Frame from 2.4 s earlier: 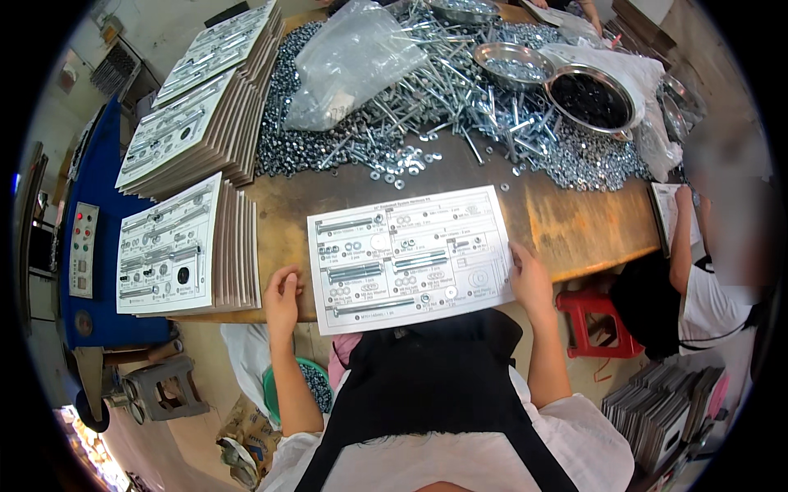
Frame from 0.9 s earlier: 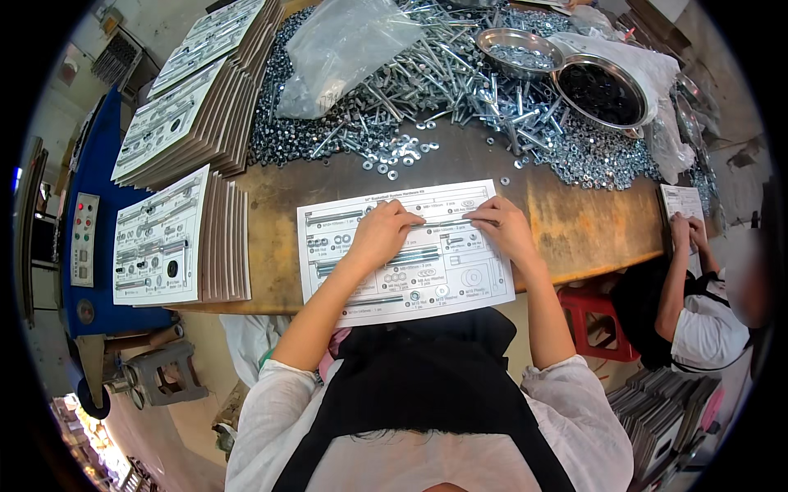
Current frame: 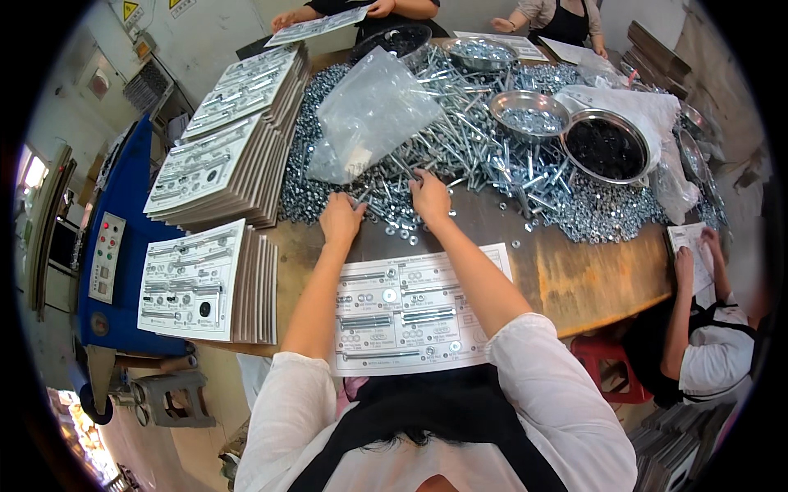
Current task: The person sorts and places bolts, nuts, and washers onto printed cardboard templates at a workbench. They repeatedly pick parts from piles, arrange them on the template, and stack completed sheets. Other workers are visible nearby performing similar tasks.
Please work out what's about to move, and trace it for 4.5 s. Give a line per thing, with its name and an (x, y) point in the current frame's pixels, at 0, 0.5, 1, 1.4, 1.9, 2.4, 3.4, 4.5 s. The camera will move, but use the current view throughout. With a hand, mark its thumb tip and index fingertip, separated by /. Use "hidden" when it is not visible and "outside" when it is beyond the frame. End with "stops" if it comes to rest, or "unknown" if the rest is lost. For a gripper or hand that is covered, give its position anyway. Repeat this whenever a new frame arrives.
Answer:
long silver bolt: (355, 200) (392, 227) (456, 259) stops
long silver bolt: (412, 175) (455, 202) (456, 256) stops
short thick bolt: hidden hidden hidden hidden (522, 196) (506, 231) (495, 315) (480, 315)
left hand: (363, 205)/(350, 205) (397, 225)/(399, 228) (428, 269)/(437, 261) (430, 270)/(439, 264) (439, 270)/(444, 257) (460, 258)/(465, 250) (486, 322)/(486, 311) (379, 316)/(381, 310)
right hand: (412, 181)/(418, 173) (460, 216)/(459, 210) (480, 262)/(475, 256) (478, 263)/(473, 256) (520, 201)/(529, 196) (499, 239)/(505, 224) (503, 330)/(510, 328) (595, 147)/(598, 146)

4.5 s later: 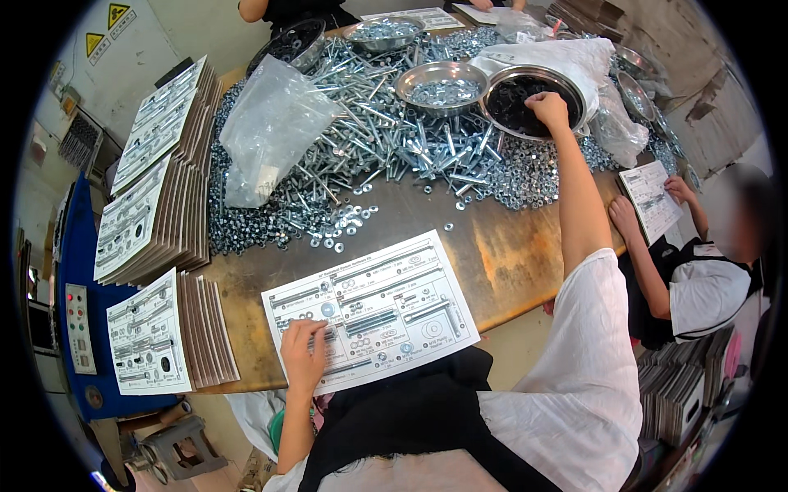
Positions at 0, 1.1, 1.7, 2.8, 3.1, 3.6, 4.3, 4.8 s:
black plastic washer: hidden hidden (413, 208) (432, 328) (429, 329) (424, 330) (432, 328) (432, 329)
left hand: (322, 332)/(323, 325) (346, 326)/(348, 320) (359, 292)/(361, 282) (334, 323)/(342, 318) (321, 333)/(327, 327) (268, 336)/(269, 334) (270, 336)/(270, 332) (265, 308)/(261, 301)
right hand: (525, 105)/(529, 103) (512, 112)/(528, 111) (427, 205)/(427, 200) (441, 323)/(442, 317) (439, 320)/(440, 315) (441, 311)/(452, 308) (445, 318)/(452, 311) (380, 270)/(373, 260)

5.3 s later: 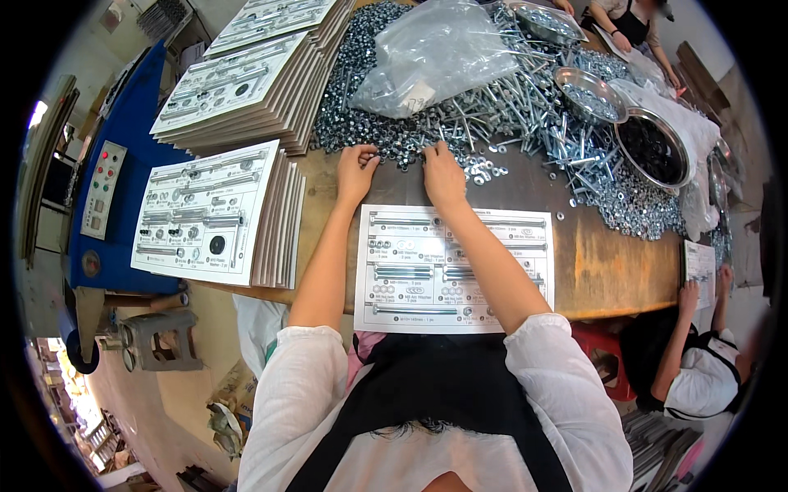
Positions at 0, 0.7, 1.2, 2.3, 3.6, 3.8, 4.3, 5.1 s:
pair of lock nuts: (426, 151) (422, 171) (469, 221) hidden (462, 226) stops
small bunch of lock nuts: hidden hidden hidden (412, 166) (452, 288) stops
left hand: (377, 159)/(373, 150) (376, 156)/(378, 155) (377, 156)/(378, 155) (404, 172)/(400, 163) (442, 295)/(446, 280) (408, 234)/(407, 226) (405, 167)/(402, 159) (384, 201)/(383, 187)
right hand: (427, 164)/(428, 156) (421, 176)/(427, 167) (468, 223)/(471, 215) (418, 171)/(421, 164) (458, 293)/(458, 283) (462, 242)/(460, 236) (425, 190)/(425, 183) (408, 185)/(412, 177)

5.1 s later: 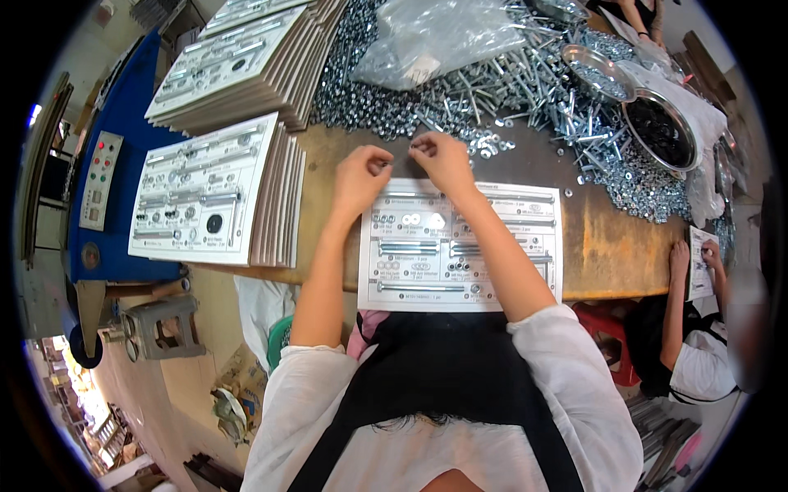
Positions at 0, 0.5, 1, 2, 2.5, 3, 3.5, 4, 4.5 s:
small bunch of lock nuts: (396, 157) (386, 264) hidden hidden (391, 265) stops
stack of silver washers: hidden hidden (475, 167) (470, 163) (472, 225) (490, 267) stops
left hand: (388, 175)/(387, 161) (381, 271)/(381, 252) (417, 231)/(415, 222) (464, 168)/(464, 156) (467, 233)/(474, 217) (486, 275)/(489, 263) (443, 161)/(435, 156) (428, 148)/(418, 144) (380, 167)/(384, 167)
right hand: (413, 159)/(417, 151) (396, 271)/(398, 262) (469, 176)/(475, 168) (471, 162)/(470, 170) (480, 226)/(474, 227) (536, 225)/(523, 223) (464, 162)/(467, 158) (449, 169)/(448, 164) (499, 294)/(508, 281)

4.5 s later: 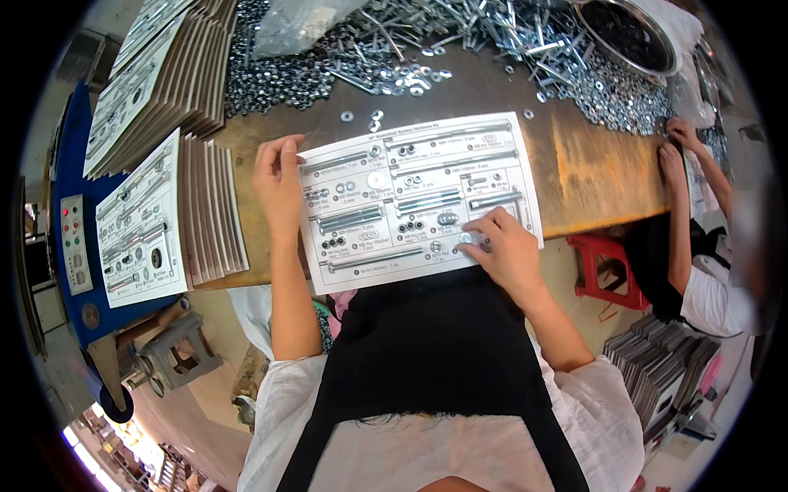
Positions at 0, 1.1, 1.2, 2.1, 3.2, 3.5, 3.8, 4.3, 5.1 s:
left hand: (292, 142)/(300, 140) (287, 183)/(292, 185) (291, 173)/(295, 175) (299, 172)/(299, 173) (278, 221)/(279, 216) (290, 219)/(292, 213) (290, 219)/(291, 213) (325, 202)/(327, 195) (352, 117)/(344, 115)
right hand: (465, 244)/(472, 229) (635, 146)/(638, 148) (648, 125)/(648, 128) (650, 82)/(646, 80) (626, 155)/(626, 138) (627, 151)/(633, 142) (566, 241)/(577, 209) (541, 230)/(539, 227) (386, 112)/(381, 104)

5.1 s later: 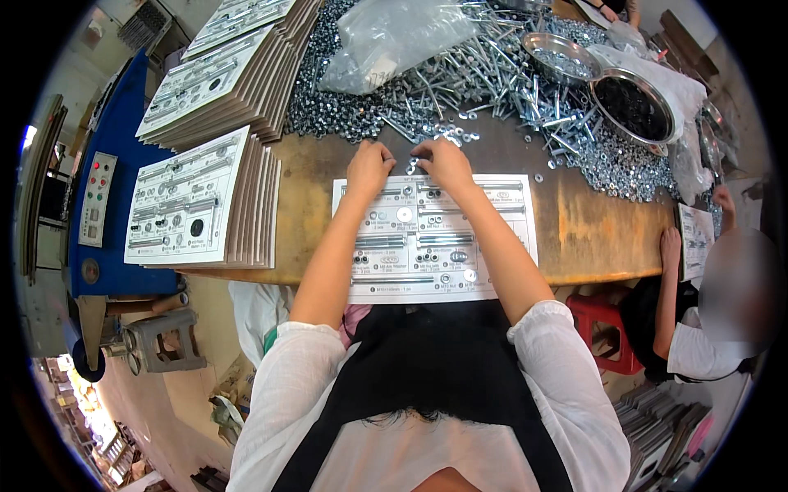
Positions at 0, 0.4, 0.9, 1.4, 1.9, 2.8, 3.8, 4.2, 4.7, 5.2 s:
stack of silver washers: (412, 161) (412, 164) (411, 162) (415, 163) (426, 239) (389, 262) (389, 262) (389, 262) (389, 262) hidden
stack of silver washers: hidden hidden hidden hidden hidden (434, 223) (476, 164) (466, 176) (474, 178) (480, 192)
left hand: (391, 161)/(385, 159) (410, 168)/(407, 167) (402, 165)/(402, 160) (407, 172)/(403, 166) (422, 250)/(427, 226) (388, 269)/(390, 256) (433, 155)/(428, 150) (440, 156)/(433, 149) (466, 182)/(467, 169) (483, 202)/(488, 190)
right hand: (421, 162)/(418, 155) (419, 164)/(421, 158) (418, 165)/(416, 161) (417, 162)/(418, 163) (429, 241)/(422, 241) (447, 223)/(435, 219) (482, 166)/(480, 160) (473, 179)/(471, 172) (482, 182)/(480, 174) (518, 189)/(517, 176)

